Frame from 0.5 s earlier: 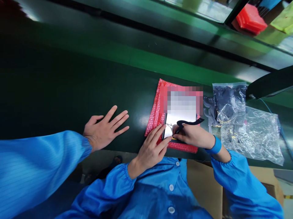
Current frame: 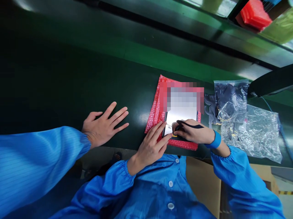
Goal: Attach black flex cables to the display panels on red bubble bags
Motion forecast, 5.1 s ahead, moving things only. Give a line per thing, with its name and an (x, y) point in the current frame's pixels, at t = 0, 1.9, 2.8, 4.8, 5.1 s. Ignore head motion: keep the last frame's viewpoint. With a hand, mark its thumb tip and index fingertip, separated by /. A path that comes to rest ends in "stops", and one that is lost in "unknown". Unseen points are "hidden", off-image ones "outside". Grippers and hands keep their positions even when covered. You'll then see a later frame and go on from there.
black flex cable: (186, 124) (170, 110) (167, 107) hidden (198, 110)
display panel on red bubble bag: (182, 113) (182, 113) (173, 113) hidden (212, 122)
left hand: (162, 143)/(172, 135) (126, 115)/(136, 106) (96, 110)/(109, 100) unknown
right hand: (174, 133)/(173, 131) (196, 124)/(193, 119) (187, 128)/(185, 121) (199, 121)/(191, 119) (233, 124)/(202, 116)

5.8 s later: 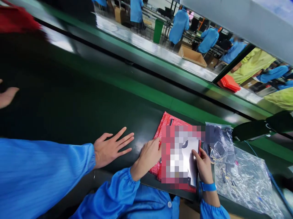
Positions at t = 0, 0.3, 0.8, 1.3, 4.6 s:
display panel on red bubble bag: (182, 156) (183, 157) (215, 155) (215, 147) (182, 155)
left hand: (111, 135)/(127, 131) (162, 144)/(163, 148) (216, 189)/(217, 182) (204, 181)/(209, 165) (164, 144)/(163, 147)

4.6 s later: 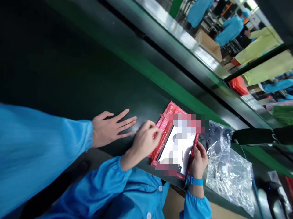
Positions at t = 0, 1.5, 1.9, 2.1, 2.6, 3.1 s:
black flex cable: hidden (181, 87) (180, 82) (179, 80) stops
display panel on red bubble bag: (178, 146) (178, 85) (177, 80) (176, 77) stops
stack of red bubble bags with panels: (170, 141) (174, 88) (170, 84) (167, 82) stops
clear plastic bag of black flex cables: (220, 140) (220, 140) (220, 140) (220, 140) (219, 136) (204, 143)
bunch of black flex cables: (219, 139) (219, 139) (219, 139) (219, 139) (218, 138) (200, 141)
left hand: (164, 133)/(162, 136) (178, 86)/(179, 88) unknown
right hand: (196, 146)/(198, 143) (200, 155)/(195, 146) (181, 163)/(178, 159) (188, 164)/(185, 161) (222, 137)/(219, 140) (210, 150)/(213, 141)

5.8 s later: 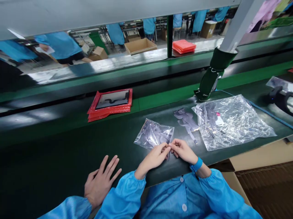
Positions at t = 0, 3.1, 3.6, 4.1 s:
bunch of black flex cables: (156, 136) (180, 122) (190, 123) (187, 133)
right hand: (168, 144)/(171, 149) (185, 126)/(189, 125) (193, 125)/(196, 124) (182, 133)/(187, 125)

